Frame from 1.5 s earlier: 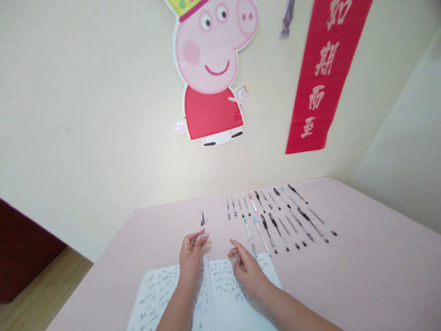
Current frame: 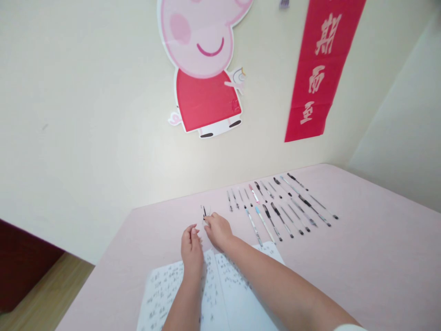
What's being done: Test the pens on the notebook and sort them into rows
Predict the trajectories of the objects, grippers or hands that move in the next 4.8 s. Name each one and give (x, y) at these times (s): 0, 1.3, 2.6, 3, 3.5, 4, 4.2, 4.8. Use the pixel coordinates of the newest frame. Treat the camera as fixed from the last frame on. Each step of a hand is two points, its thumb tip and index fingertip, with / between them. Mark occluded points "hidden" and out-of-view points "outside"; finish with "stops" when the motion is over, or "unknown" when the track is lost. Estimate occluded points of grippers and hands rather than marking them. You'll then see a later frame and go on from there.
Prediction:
left hand: (194, 230)/(196, 226) (199, 230)/(200, 226) (209, 232)/(210, 230) (207, 232)/(209, 230) (202, 232)/(203, 229) stops
right hand: (206, 227)/(204, 221) (210, 221)/(210, 223) (210, 228)/(210, 227) (211, 227)/(211, 228) (211, 219)/(205, 215) (204, 222)/(204, 219) (204, 222)/(204, 223) (204, 224)/(204, 228)

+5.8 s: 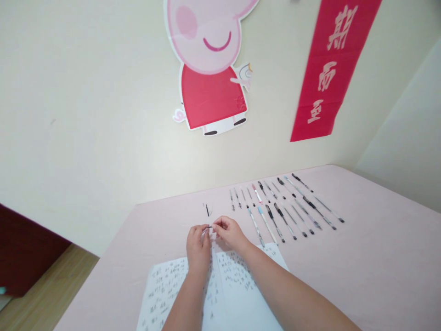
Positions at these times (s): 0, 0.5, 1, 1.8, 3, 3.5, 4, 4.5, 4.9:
black ink refill: (207, 210) (207, 210) (207, 210) (207, 210) (206, 211) (207, 213) (214, 210) (225, 215) (224, 217)
right hand: (212, 226)/(214, 228) (212, 226)/(214, 228) (212, 226)/(214, 228) (218, 223)/(216, 225) (211, 218)/(212, 218) (213, 222)/(213, 220) (218, 222)/(217, 223) (214, 223)/(216, 222) (215, 225)/(214, 224)

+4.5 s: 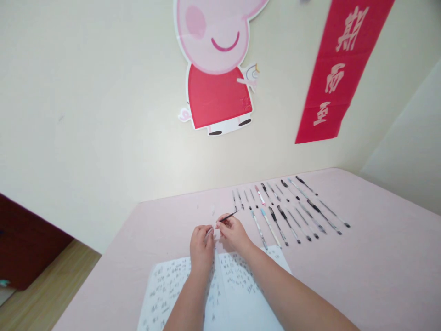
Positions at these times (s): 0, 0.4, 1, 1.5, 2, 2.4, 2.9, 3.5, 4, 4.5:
black ink refill: (228, 216) (227, 218) (220, 224) (214, 225) (210, 222) (207, 222) (206, 221) (207, 221) (209, 221) (211, 221)
tiny pen spring: (198, 205) (198, 205) (198, 205) (198, 205) (198, 205) (198, 205) hidden hidden hidden (219, 212)
right hand: (217, 223)/(218, 223) (218, 226)/(216, 225) (212, 228)/(207, 222) (214, 234)/(207, 222) (218, 221)/(211, 214) (201, 218)/(199, 211) (195, 219)/(194, 210) (205, 229)/(207, 229) (220, 223)/(213, 220) (223, 210)/(222, 208)

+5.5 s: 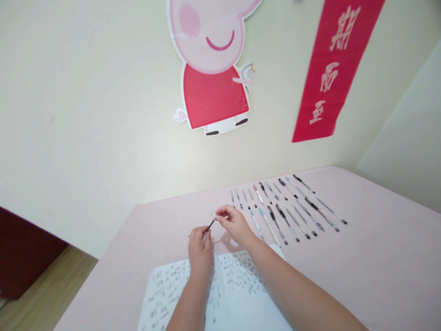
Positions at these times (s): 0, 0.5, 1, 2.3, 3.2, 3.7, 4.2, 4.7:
translucent pen barrel: (212, 211) hidden hidden (225, 218) (230, 213) (229, 217) (231, 219) (229, 222)
right hand: (216, 217)/(216, 214) (219, 216)/(213, 212) (210, 218)/(211, 213) (225, 220)/(224, 218) (235, 211)/(235, 210) (230, 219)/(230, 215) (231, 219)/(232, 215) (228, 222)/(229, 219)

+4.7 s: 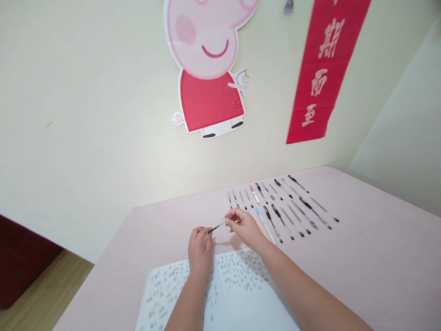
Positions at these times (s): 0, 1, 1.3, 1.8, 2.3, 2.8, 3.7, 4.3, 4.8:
translucent pen barrel: (225, 222) (220, 228) (220, 228) stops
right hand: (225, 222)/(226, 219) (221, 227)/(221, 225) (223, 226)/(225, 228) (223, 223)/(230, 236) (227, 225)/(231, 235) (228, 224)/(231, 234) (226, 226)/(229, 232) (226, 227)/(229, 232) (227, 225)/(232, 235)

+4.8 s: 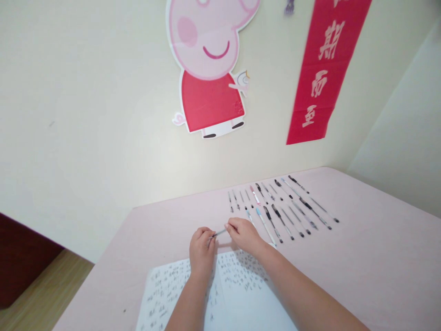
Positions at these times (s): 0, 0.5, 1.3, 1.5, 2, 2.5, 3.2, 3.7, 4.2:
gray pen body section: (212, 236) (210, 236) (210, 237) (210, 239) (218, 232) (235, 226) (248, 272) (247, 282) (247, 281)
translucent pen barrel: (222, 231) (221, 231) (218, 230) (217, 230) (220, 218) (232, 240) (259, 254) (260, 268) (259, 269)
left hand: (212, 238)/(217, 236) (212, 237)/(216, 236) (211, 237)/(215, 237) (212, 237)/(215, 237) (221, 236)/(220, 237) (215, 235)/(222, 237) (221, 239)/(224, 240) stops
right hand: (227, 225)/(232, 235) (224, 225)/(225, 230) (221, 225)/(218, 226) (222, 224)/(218, 226) (225, 235)/(213, 223) (236, 227)/(231, 223) (242, 287)/(240, 285) (246, 292)/(240, 291) (246, 291)/(240, 292)

